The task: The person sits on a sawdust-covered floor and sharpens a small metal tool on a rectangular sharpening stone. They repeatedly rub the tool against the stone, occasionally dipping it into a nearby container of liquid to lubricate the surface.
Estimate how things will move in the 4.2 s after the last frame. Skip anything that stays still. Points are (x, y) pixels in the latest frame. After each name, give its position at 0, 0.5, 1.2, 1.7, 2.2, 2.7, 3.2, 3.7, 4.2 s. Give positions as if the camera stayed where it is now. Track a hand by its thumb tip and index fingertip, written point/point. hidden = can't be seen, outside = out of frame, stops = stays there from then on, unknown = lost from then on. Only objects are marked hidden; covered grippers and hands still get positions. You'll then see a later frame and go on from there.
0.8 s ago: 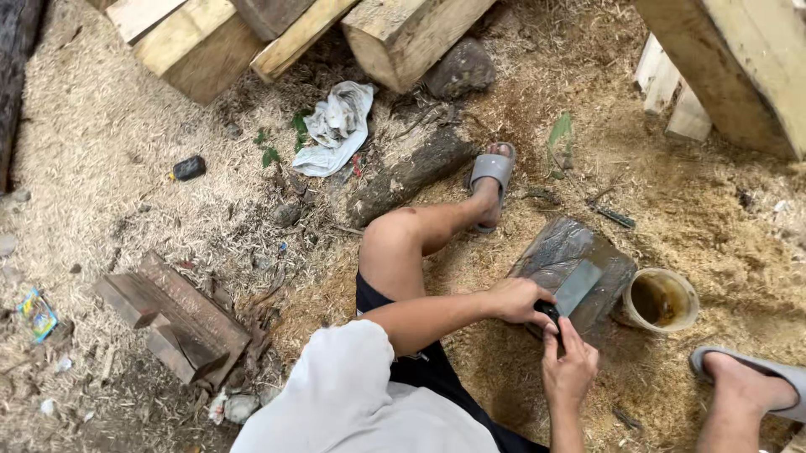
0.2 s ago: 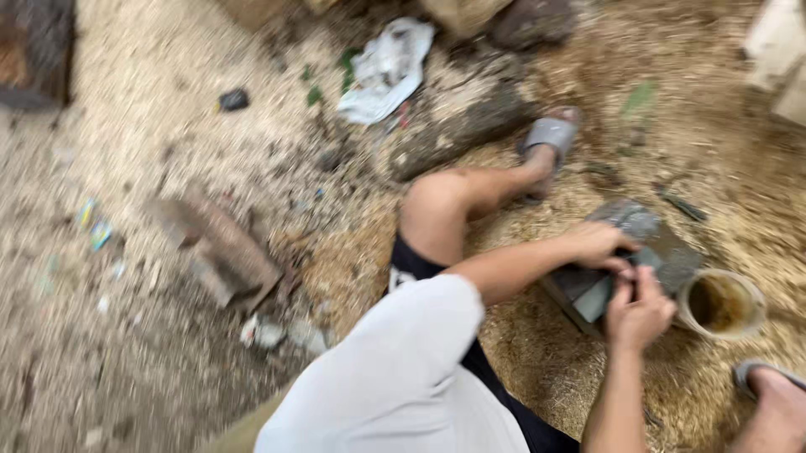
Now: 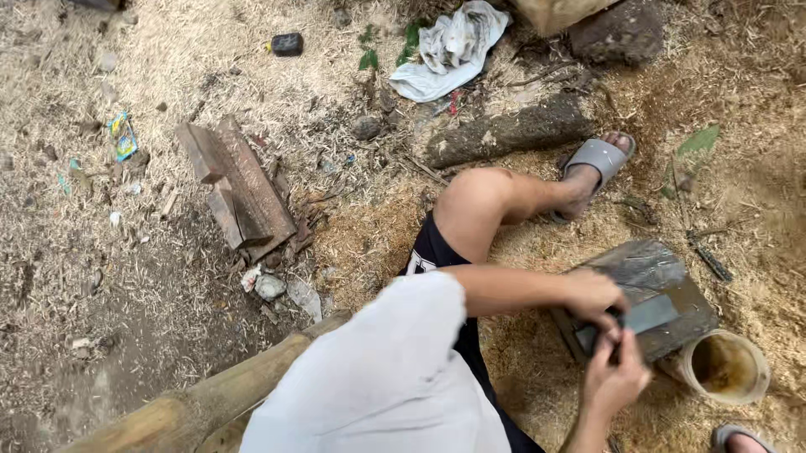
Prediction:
small dark metal blade: (616, 327) (647, 307) (626, 324) (612, 342) (609, 359) (604, 351) (633, 343) (654, 328) (658, 325)
left hand: (623, 342)/(632, 315) (661, 298)/(659, 293) (618, 310)/(641, 310) (612, 322)/(627, 327) (620, 354)/(647, 347) (588, 333)/(614, 330) (628, 328)/(639, 327) (627, 315)/(636, 314) (638, 315)/(651, 311)
right hand: (615, 328)/(629, 322) (641, 315)/(659, 309) (617, 344)/(631, 337) (608, 352)/(634, 350) (608, 356)/(637, 354) (606, 357)/(635, 356) (635, 348)/(666, 348) (634, 341)/(658, 341) (641, 330)/(670, 330)

